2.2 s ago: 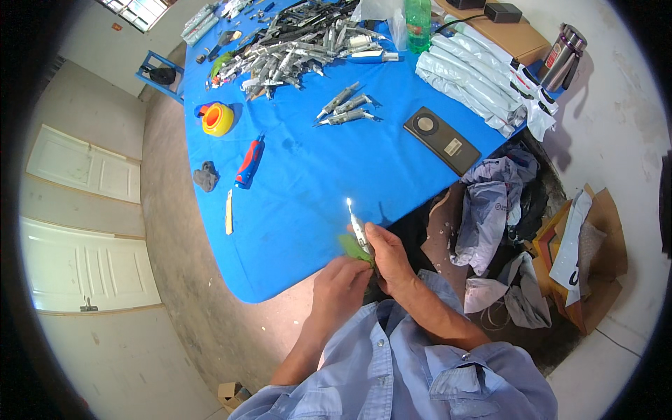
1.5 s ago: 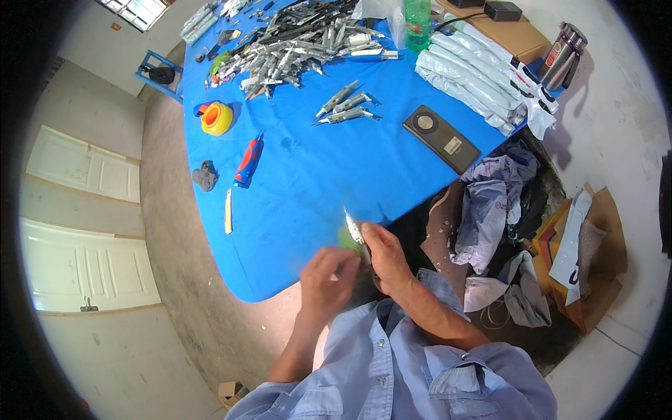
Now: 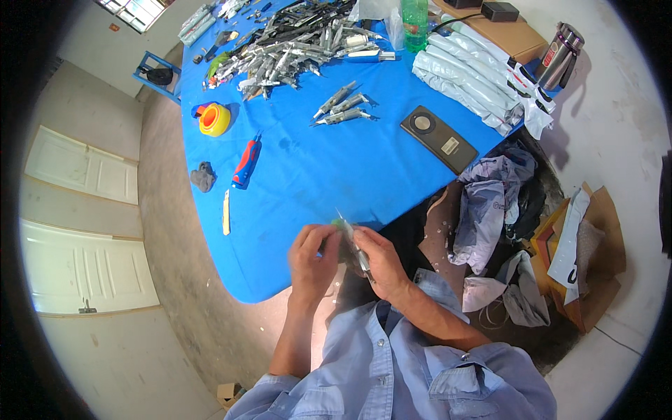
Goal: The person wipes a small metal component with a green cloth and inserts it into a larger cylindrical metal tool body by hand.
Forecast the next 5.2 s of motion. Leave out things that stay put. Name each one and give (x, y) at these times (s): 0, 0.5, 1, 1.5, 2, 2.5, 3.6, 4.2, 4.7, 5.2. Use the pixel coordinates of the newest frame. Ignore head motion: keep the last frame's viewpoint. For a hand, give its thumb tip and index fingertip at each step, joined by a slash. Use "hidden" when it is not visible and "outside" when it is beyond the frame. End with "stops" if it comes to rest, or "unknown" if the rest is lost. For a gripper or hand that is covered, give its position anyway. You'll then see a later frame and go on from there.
slim white and silver motor assembly with thin metal shaft: (356, 248) (354, 234) (362, 243) (362, 244) (354, 236) (360, 244) (353, 236) (349, 230) (360, 237) (357, 223)
small green cloth: (340, 239) (347, 240) (344, 236) (352, 239) (341, 242) (344, 230) (340, 226) (339, 231) (321, 237) (332, 214)
left hand: (336, 235)/(334, 231) (357, 257)/(359, 252) (342, 247)/(342, 243) (349, 238)/(349, 233) (359, 257)/(359, 253) (347, 240)/(348, 235) (343, 239)/(344, 234) (348, 250)/(351, 244) (310, 232)/(308, 227) (345, 231)/(342, 228)
right hand: (358, 233)/(343, 234) (361, 227)/(345, 230) (363, 226)/(347, 227) (363, 225)/(349, 229) (359, 228)/(345, 229) (360, 228)/(348, 221) (356, 227)/(345, 224) (359, 231)/(345, 228) (363, 227)/(351, 231) (360, 210)/(348, 216)

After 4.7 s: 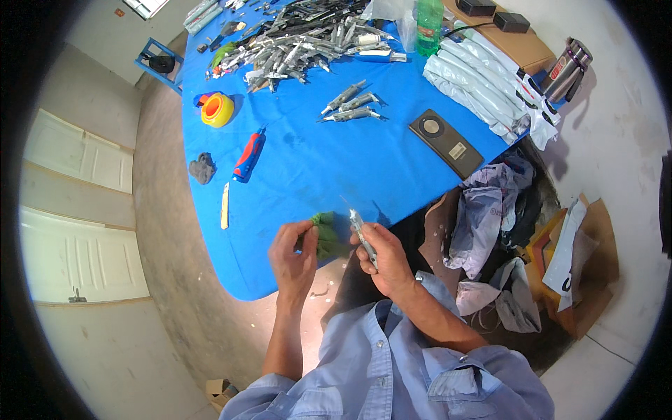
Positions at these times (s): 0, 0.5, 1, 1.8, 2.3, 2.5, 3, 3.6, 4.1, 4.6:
slim white and silver motor assembly with thin metal shaft: (363, 237) (361, 223) (314, 160) (291, 124) (300, 121) (299, 121) (290, 128) stops
small green cloth: (324, 235) (337, 213) (291, 150) (271, 114) (274, 117) (275, 114) (274, 129) stops
left hand: (313, 230)/(311, 225) (350, 230)/(346, 227) (298, 159)/(293, 155) (274, 119)/(270, 115) (283, 120)/(282, 117) (283, 118)/(280, 115) (266, 122)/(264, 118) stops
right hand: (367, 227)/(354, 230) (365, 210)/(351, 215) (315, 145)/(307, 155) (291, 110)/(282, 114) (297, 109)/(290, 111) (298, 108)/(290, 112) (289, 114)/(281, 120) (292, 109)/(284, 116) (291, 111)/(282, 116) (287, 118)/(283, 121)

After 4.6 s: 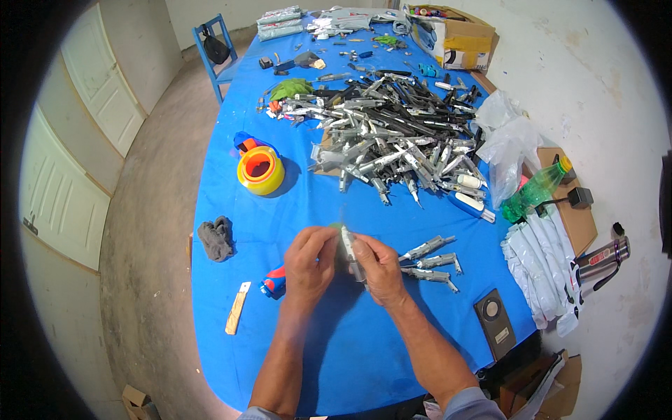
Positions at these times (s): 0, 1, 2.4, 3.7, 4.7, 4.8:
small green cloth: (338, 247) (334, 241) (346, 254) (337, 235) (337, 258) (340, 262)
left hand: (332, 238)/(334, 233) (327, 235)/(327, 230) (343, 240)/(340, 236) (347, 249)/(349, 243) (332, 239)/(331, 235) (336, 240)/(335, 235)

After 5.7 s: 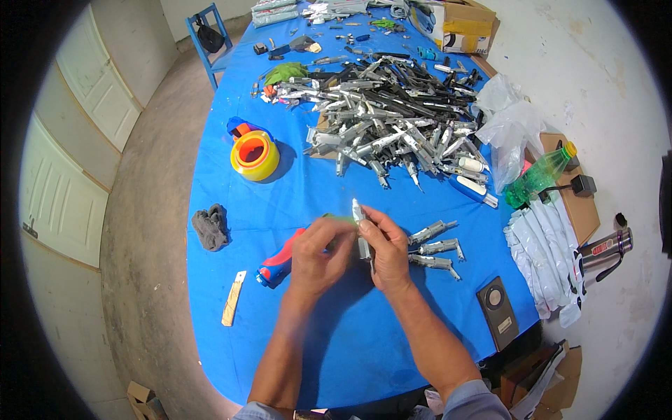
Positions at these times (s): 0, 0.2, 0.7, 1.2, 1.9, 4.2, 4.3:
slim white and silver motor assembly with thin metal shaft: (361, 231) (355, 232) (348, 233) (360, 230) (365, 228) (349, 237) (350, 237)
small green cloth: (337, 223) (342, 241) (337, 243) (334, 223) (344, 228) (340, 252) (341, 252)
left hand: (351, 234)/(350, 226) (340, 230)/(338, 226) (336, 227)/(334, 223) (349, 237)/(349, 230) (358, 243)/(357, 238) (337, 229)/(335, 226) (339, 231)/(338, 227)
right hand: (361, 223)/(355, 208) (357, 225)/(352, 209) (352, 231)/(347, 212) (363, 223)/(359, 206) (369, 221)/(362, 206) (351, 234)/(345, 220) (353, 233)/(346, 219)

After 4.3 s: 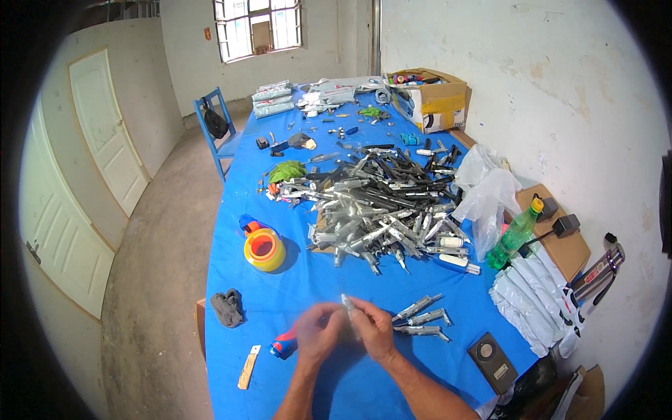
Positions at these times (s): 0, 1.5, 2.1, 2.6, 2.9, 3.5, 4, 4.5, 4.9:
slim white and silver motor assembly with thin metal shaft: (351, 316) (354, 315) (352, 317) (356, 316) (356, 314) (364, 309) stops
small green cloth: (343, 329) (344, 325) (341, 325) (344, 322) (347, 323) (352, 320) (353, 331) (352, 342) (353, 343)
left hand: (341, 311)/(339, 308) (340, 310)/(340, 308) (336, 307)/(335, 303) (335, 304)/(335, 301) (340, 308)/(339, 304) (356, 321)/(355, 318) (355, 319)/(354, 315) (362, 335)/(361, 330) (361, 326)/(359, 322)
right hand: (352, 312)/(346, 302) (359, 307)/(346, 298) (356, 309)/(344, 302) (361, 305)/(347, 300) (361, 304)/(348, 299) (369, 298)/(355, 292) stops

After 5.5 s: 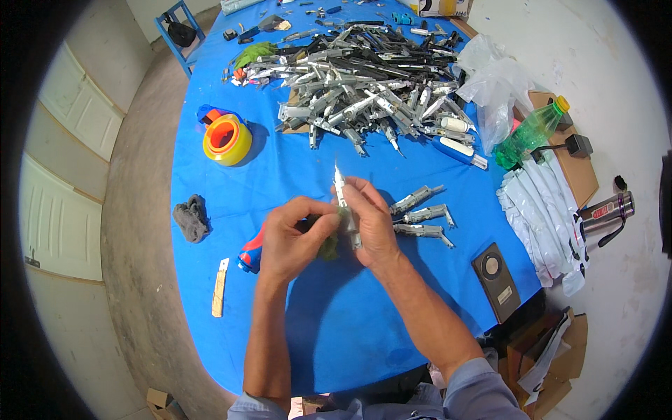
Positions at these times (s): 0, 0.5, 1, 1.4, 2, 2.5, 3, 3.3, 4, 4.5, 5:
slim white and silver motor assembly with thin metal shaft: (344, 204) (348, 205) (348, 199) (349, 206) (412, 298) (427, 353) (411, 336) (403, 340) (407, 345) (417, 342) (418, 343)
small green cloth: (328, 243) (329, 260) (341, 264) (340, 278) (347, 367) (373, 373) (384, 368) (371, 367) (378, 359) (386, 368) (366, 372)
left hand: (334, 220)/(333, 215) (345, 242)/(341, 238) (353, 235)/(343, 235) (343, 246)/(333, 246) (354, 350)/(342, 352) (370, 360)/(358, 363) (385, 371)/(386, 373) (361, 364)/(359, 365) (373, 363)/(375, 365) (378, 365)/(377, 367) (356, 369)/(353, 371)
right hand: (347, 185)/(339, 181) (350, 183)/(345, 183) (351, 179)/(351, 181) (354, 187)/(338, 182) (445, 283)/(414, 258) (459, 337)/(432, 327) (410, 339)/(411, 313) (409, 333)/(408, 314) (409, 338)/(409, 328) (420, 335)/(421, 325) (431, 331)/(432, 321)

